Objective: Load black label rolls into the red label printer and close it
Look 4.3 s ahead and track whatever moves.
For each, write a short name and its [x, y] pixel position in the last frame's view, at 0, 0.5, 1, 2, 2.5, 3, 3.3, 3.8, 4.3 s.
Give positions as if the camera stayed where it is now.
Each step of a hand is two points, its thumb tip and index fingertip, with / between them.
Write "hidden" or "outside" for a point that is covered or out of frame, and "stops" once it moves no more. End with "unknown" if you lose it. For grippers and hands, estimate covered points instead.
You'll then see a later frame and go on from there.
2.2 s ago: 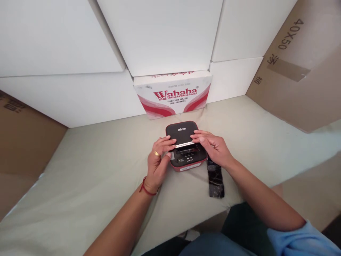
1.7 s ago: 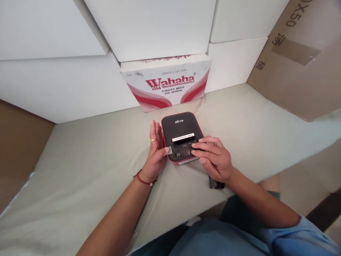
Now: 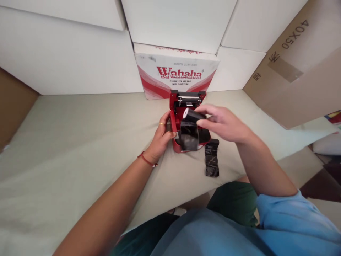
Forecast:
black label roll with white core: [193, 117] [229, 141] stops
black label roll with white core: [212, 147] [212, 147] [211, 149] [187, 122] stops
right hand: [198, 120]/[192, 115] [224, 135]/[221, 135] [215, 149]/[211, 145] [191, 119]/[188, 118] [194, 136]/[191, 134] [199, 146]/[192, 143] [200, 150]/[193, 146] [205, 82]/[191, 84] [205, 124]/[192, 125]

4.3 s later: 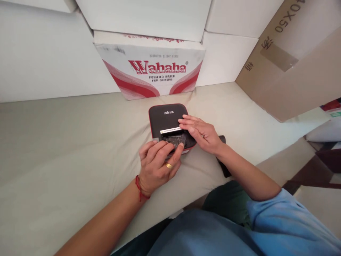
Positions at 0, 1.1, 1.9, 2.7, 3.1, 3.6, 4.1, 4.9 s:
black label roll with white core: [221, 144] [221, 144] [221, 144] [221, 144] [221, 144] [219, 145] [209, 144] [169, 129]
black label roll with white core: [170, 127] [170, 127] [170, 127] [169, 123] [200, 133] [197, 155] stops
left hand: [175, 154]/[188, 147] [155, 141]/[145, 116] [159, 143]/[146, 113] [159, 139]/[152, 114] [159, 140]/[152, 113] [151, 133]/[150, 116] [142, 135]/[141, 125] [176, 157]/[190, 153]
right hand: [189, 128]/[175, 130] [191, 149]/[178, 146] [187, 134]/[183, 143] [179, 126]/[176, 119] [204, 130]/[205, 129] [218, 141]/[214, 139] [217, 148]/[202, 144] [172, 124]/[167, 121]

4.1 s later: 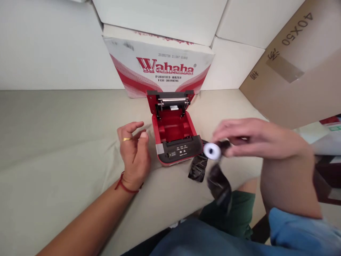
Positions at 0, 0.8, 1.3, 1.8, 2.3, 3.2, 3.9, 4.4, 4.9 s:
black label roll with white core: [218, 151] [173, 130] [173, 130] hidden hidden hidden [173, 130] [191, 137] [223, 144]
left hand: [145, 134]/[145, 123] [179, 161]/[197, 158] [179, 160]/[188, 158] [177, 158]/[189, 161] [144, 140]/[161, 135] [162, 147]/[144, 112] [164, 147]/[155, 112] stops
right hand: [227, 155]/[211, 149] [177, 125]/[171, 122] [198, 88]/[188, 85] [200, 130]/[185, 132] [198, 139]/[186, 133] [196, 166]/[186, 157] [178, 126]/[174, 128] [189, 138]/[190, 137] [214, 135]/[210, 136]

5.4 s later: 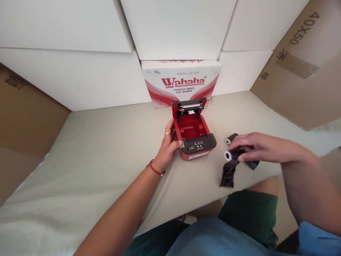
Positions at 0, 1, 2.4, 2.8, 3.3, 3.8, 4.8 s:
black label roll with white core: [234, 155] [188, 130] [191, 127] hidden hidden hidden [190, 132]
left hand: [182, 141]/[175, 118] [196, 153]/[201, 147] [195, 154]/[209, 148] [195, 155]/[208, 149] [171, 141]/[183, 136] [180, 143]/[168, 119] [181, 144]/[172, 118]
right hand: [234, 158]/[225, 154] [190, 127]/[188, 127] [213, 93]/[193, 101] [210, 128]/[199, 131] [211, 133]/[200, 133] [212, 153]/[201, 147] [196, 127]/[193, 130]

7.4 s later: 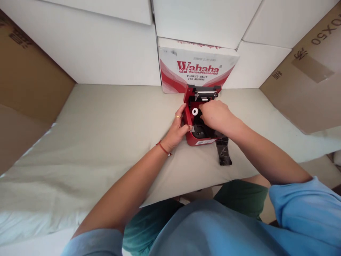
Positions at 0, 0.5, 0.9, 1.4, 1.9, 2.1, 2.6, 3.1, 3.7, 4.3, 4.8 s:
black label roll with white core: [200, 113] [202, 113] [199, 115] [199, 120] [200, 117] [200, 117] [200, 117] hidden hidden hidden [199, 119]
left hand: [192, 128]/[186, 104] [193, 126]/[187, 103] [193, 126]/[188, 103] [192, 125]/[187, 103] [194, 134]/[196, 118] [201, 141]/[216, 133] [200, 139]/[216, 134] [192, 134]/[200, 119] [188, 127]/[191, 115] [192, 129]/[180, 101] [191, 129]/[185, 104]
right hand: [197, 115]/[198, 115] [196, 118]/[198, 115] [194, 110]/[196, 111] [206, 128]/[199, 121] [205, 148]/[199, 132] [211, 144]/[203, 130] [217, 82]/[204, 86] [219, 122]/[205, 119] [215, 137]/[203, 130] [217, 141]/[210, 130] [208, 116]/[203, 119]

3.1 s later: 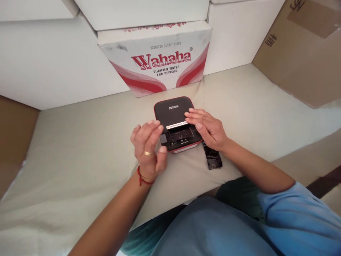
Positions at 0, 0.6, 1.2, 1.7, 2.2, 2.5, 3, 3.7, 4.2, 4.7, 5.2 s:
black label roll with white core: hidden hidden hidden [175, 123] [180, 117] [181, 113] [220, 130] stops
black label roll with white core: [212, 154] [212, 154] [212, 154] [212, 154] [212, 154] [212, 154] [212, 154] [228, 149] [177, 116] [177, 115] [176, 122]
left hand: [164, 147]/[166, 129] [160, 138]/[161, 122] [165, 139]/[147, 106] [166, 139]/[155, 109] [169, 132]/[159, 107] [168, 132]/[160, 106] [166, 137]/[158, 107] [166, 137]/[158, 107] [170, 132]/[161, 105] [171, 132]/[161, 105] [166, 136]/[158, 108]
right hand: [195, 124]/[181, 122] [193, 144]/[181, 136] [194, 150]/[182, 140] [182, 118]/[180, 122] [183, 118]/[181, 112] [183, 118]/[182, 112] [221, 119]/[222, 116] [226, 150]/[217, 141] [178, 116]/[177, 111] [178, 119]/[173, 112] [196, 155]/[182, 145]

